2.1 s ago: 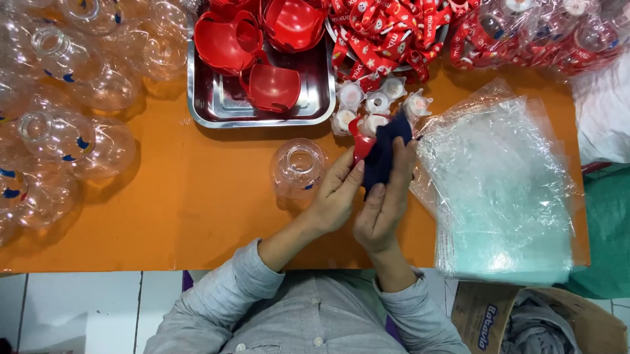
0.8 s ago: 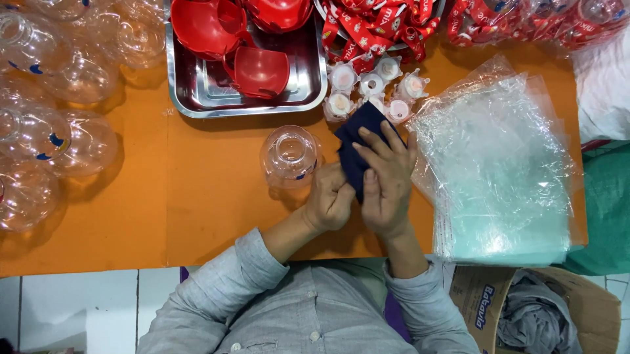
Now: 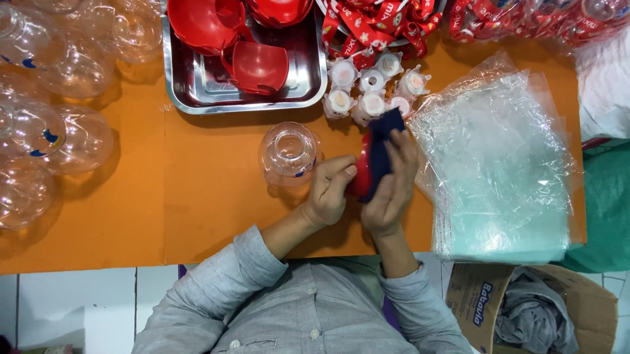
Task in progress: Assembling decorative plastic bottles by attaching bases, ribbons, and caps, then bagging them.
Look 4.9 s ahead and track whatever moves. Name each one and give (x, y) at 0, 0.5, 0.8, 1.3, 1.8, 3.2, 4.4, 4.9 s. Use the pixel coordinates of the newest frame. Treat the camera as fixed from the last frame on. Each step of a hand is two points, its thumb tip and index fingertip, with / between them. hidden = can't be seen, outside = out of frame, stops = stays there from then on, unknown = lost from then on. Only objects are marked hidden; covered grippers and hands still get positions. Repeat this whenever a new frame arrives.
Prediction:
red plastic bottle base: (363, 175) (367, 150) (359, 126) (382, 153) (382, 156) (359, 160) (352, 172) (361, 164)
dark blue cloth: (382, 148) (394, 138) (383, 137) (417, 136) (411, 152) (358, 155) (361, 129) (370, 160)
left hand: (351, 166)/(350, 189) (359, 161)/(371, 175) (364, 147)/(373, 153) (358, 147)/(374, 145) (351, 146)/(358, 130) (350, 129)/(369, 142) (345, 135)/(365, 144) (342, 135)/(361, 148)
right hand: (393, 178)/(383, 143) (387, 168)/(405, 134) (364, 176)/(372, 146) (413, 171)/(423, 135) (430, 162)/(404, 169) (355, 160)/(353, 143) (357, 136)/(361, 139) (371, 162)/(370, 161)

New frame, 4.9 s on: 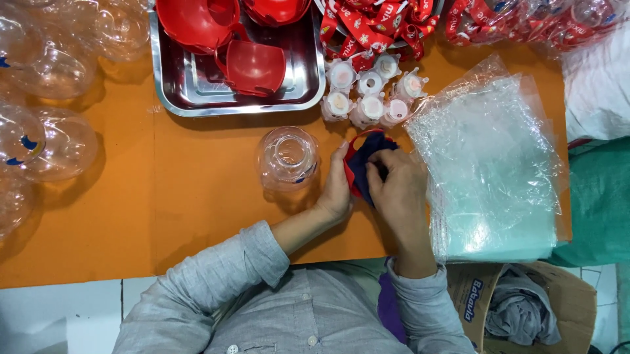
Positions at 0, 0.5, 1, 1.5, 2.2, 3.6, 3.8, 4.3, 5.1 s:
red plastic bottle base: (360, 164) (358, 171) (370, 145) (374, 146) (356, 163) (357, 168) (365, 146) (357, 167) (360, 158)
dark blue cloth: (370, 160) (370, 152) (351, 170) (355, 173) (358, 156) (368, 159) (360, 162) (373, 162) (363, 163)
left hand: (341, 135)/(360, 148) (344, 143)/(360, 149) (347, 145)/(382, 151) (346, 136)/(389, 149) (346, 138)/(365, 145) (346, 143)/(362, 150) (352, 138)/(381, 148) (350, 141)/(373, 145) (352, 133)/(382, 142)
right hand: (371, 163)/(370, 161) (371, 155)/(377, 154) (355, 170)/(347, 172) (349, 184)/(352, 189) (353, 157)/(356, 158) (356, 165)/(354, 165) (356, 174)/(342, 165) (342, 212)/(350, 174) (370, 214)/(341, 167)

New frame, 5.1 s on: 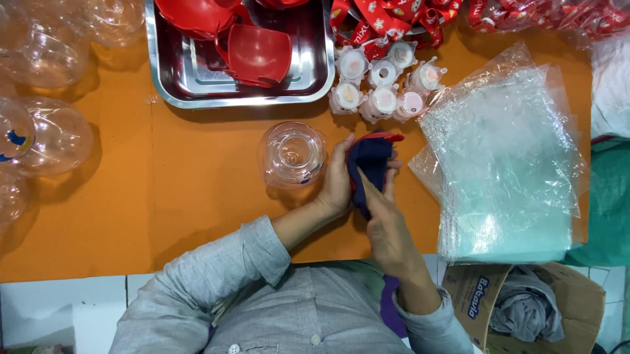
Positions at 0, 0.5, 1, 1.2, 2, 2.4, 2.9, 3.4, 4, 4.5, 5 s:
red plastic bottle base: (366, 157) (360, 162) (381, 170) (365, 163) (363, 156) (362, 171) (363, 175) (370, 166) (369, 166) (367, 160) (367, 168)
dark blue cloth: (369, 167) (373, 159) (373, 145) (377, 140) (381, 149) (380, 164) (390, 159) (447, 153) (464, 151) (371, 166) (378, 163)
left hand: (359, 131)/(390, 141) (351, 134)/(374, 143) (357, 133)/(389, 145) (353, 137)/(388, 153) (345, 131)/(365, 141) (350, 139)/(369, 147) (356, 134)/(375, 147) (352, 137)/(387, 136) (352, 135)/(386, 141) (358, 117)/(388, 134) (354, 132)/(374, 142)
right hand: (375, 224)/(346, 169) (355, 209)/(342, 167) (359, 189)/(364, 137) (362, 180)/(362, 134) (360, 185)/(362, 167) (381, 148)/(407, 145) (409, 140)/(410, 150) (467, 144)/(492, 143) (495, 147)/(480, 154) (382, 168)/(368, 200) (395, 152)/(404, 148)

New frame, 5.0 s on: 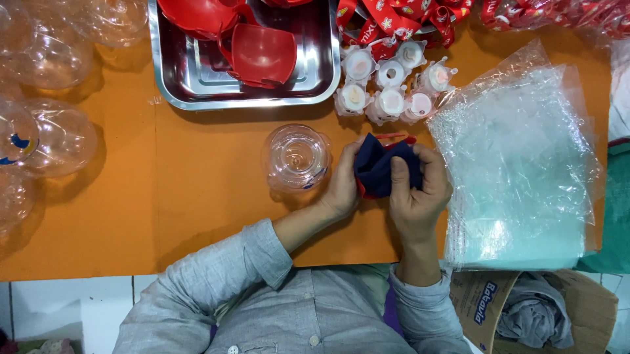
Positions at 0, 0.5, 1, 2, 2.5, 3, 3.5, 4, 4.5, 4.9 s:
red plastic bottle base: (372, 169) (367, 173) (366, 171) (372, 170) (371, 163) (374, 158) (373, 157) (406, 159) (404, 156) (399, 176)
dark blue cloth: (384, 165) (382, 170) (384, 172) (384, 165) (373, 160) (383, 155) (379, 156) (447, 175) (417, 182) (431, 157)
left hand: (359, 133)/(380, 143) (360, 132)/(380, 143) (358, 133)/(363, 148) (374, 135)/(396, 151) (360, 127)/(398, 145) (360, 123)/(377, 142) (356, 126)/(369, 142) (382, 139)/(397, 147) (402, 151)/(414, 158) (399, 160)/(409, 171)
right hand: (401, 154)/(411, 150) (389, 174)/(398, 180) (398, 188)/(411, 160) (383, 183)/(375, 167) (369, 192)/(354, 159) (359, 202)/(357, 163) (366, 201)/(357, 160) (423, 182)/(420, 176) (407, 189)/(412, 168) (435, 168)/(438, 137)

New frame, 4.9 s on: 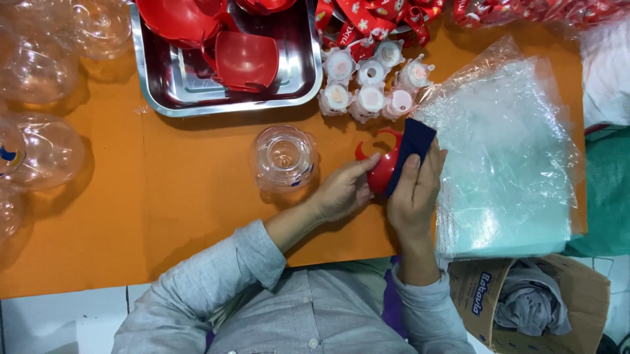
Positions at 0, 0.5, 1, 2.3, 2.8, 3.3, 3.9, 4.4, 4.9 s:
red plastic bottle base: (383, 169) (384, 171) (383, 173) (371, 175) (384, 178) (385, 167) (390, 161) (384, 162) (394, 155)
dark blue cloth: (411, 149) (416, 145) (411, 143) (392, 152) (410, 143) (393, 174) (392, 184) (399, 182) (395, 186)
left hand: (382, 154)/(392, 164) (380, 153)/(391, 169) (373, 153)/(372, 177) (372, 152)/(377, 163) (370, 152)/(382, 159) (365, 146)/(379, 150) (366, 143)/(378, 151) (364, 143)/(381, 143) (364, 147)/(379, 152)
right hand: (416, 159)/(417, 130) (418, 156)/(421, 132) (409, 160)/(420, 133) (382, 170)/(391, 155) (420, 166)/(396, 153) (385, 197)/(393, 168) (390, 200)/(390, 187) (405, 199)/(402, 192) (403, 199)/(397, 195)

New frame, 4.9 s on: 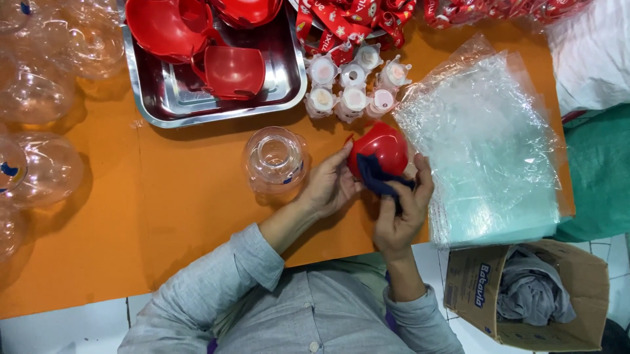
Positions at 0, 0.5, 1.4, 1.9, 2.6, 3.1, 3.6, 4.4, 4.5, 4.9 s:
red plastic bottle base: (379, 151) (367, 166) (364, 187) (380, 183) (372, 189) (372, 185) (365, 183) (382, 188) (383, 187) (367, 204)
dark blue cloth: (380, 177) (403, 159) (377, 156) (423, 160) (376, 150) (375, 147) (381, 166) (415, 159) (429, 156) (379, 157)
left hand: (350, 146)/(364, 150) (344, 144)/(355, 150) (348, 158)/(356, 178) (379, 184)/(382, 177) (381, 201)/(384, 200) (381, 196)/(380, 200) (374, 188)/(380, 189) (385, 205)/(380, 203) (389, 205)/(378, 207) (381, 225)/(351, 237)
right hand: (389, 189)/(382, 185) (403, 177)/(403, 162) (389, 165)/(373, 151) (440, 166)/(432, 149) (383, 162)/(374, 147) (384, 159)/(373, 145) (388, 188)/(381, 170) (442, 147)/(418, 157) (457, 148)/(439, 144) (389, 151)/(377, 146)

